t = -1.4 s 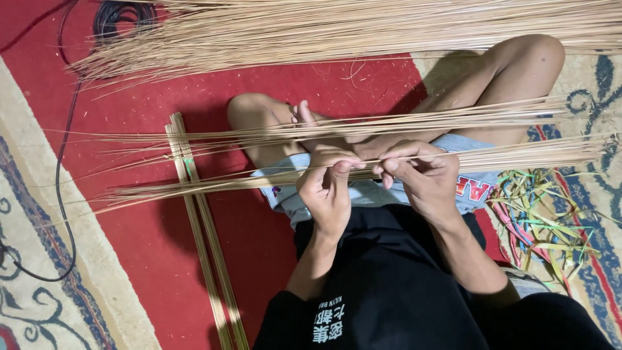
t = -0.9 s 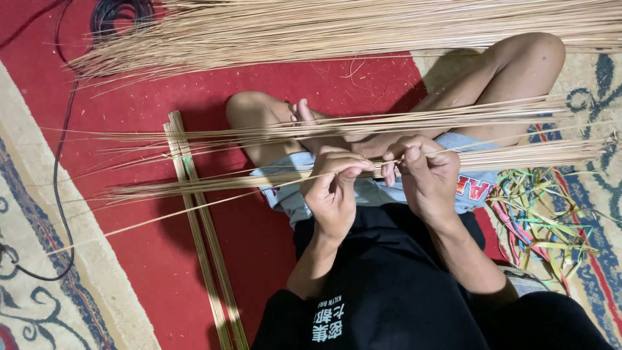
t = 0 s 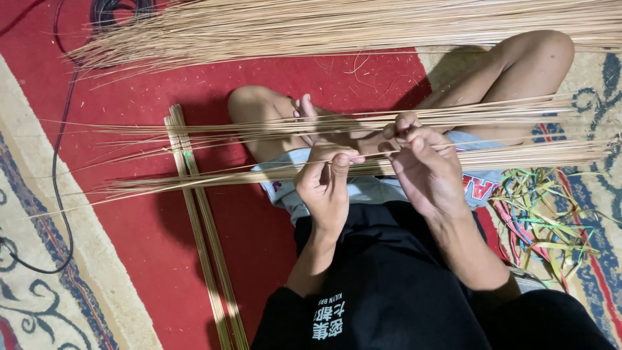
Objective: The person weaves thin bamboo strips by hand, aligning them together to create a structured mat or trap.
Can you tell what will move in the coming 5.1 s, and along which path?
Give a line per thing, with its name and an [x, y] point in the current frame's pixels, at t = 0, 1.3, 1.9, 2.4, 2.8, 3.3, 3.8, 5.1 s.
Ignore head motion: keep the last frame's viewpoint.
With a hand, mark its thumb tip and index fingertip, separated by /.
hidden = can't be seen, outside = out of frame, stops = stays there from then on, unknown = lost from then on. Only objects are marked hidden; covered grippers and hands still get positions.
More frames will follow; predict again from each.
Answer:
thin bamboo strip: [369, 155] [378, 160] [375, 157] [371, 154] [378, 153] [376, 153] [382, 159] [380, 159]
left hand: [347, 153]/[359, 157] [365, 156]/[372, 160] [355, 152]/[366, 157] [347, 149]/[358, 153] [369, 152]/[376, 155] [363, 148]/[374, 152] [368, 157]/[381, 160] [367, 158]/[377, 158]
right hand: [415, 138]/[407, 139] [408, 136]/[393, 155] [404, 145]/[390, 152] [388, 155]/[384, 148] [395, 145]/[386, 150] [393, 146]/[387, 150] [417, 131]/[402, 149] [423, 132]/[403, 150]

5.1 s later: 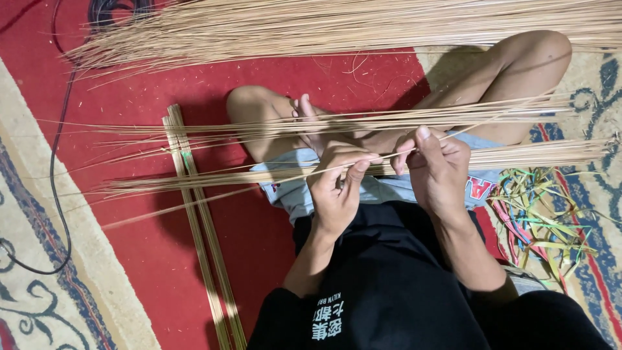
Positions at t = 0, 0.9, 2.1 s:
right hand: [422, 131]/[402, 149] [392, 154]/[386, 154] [395, 151]/[393, 148]

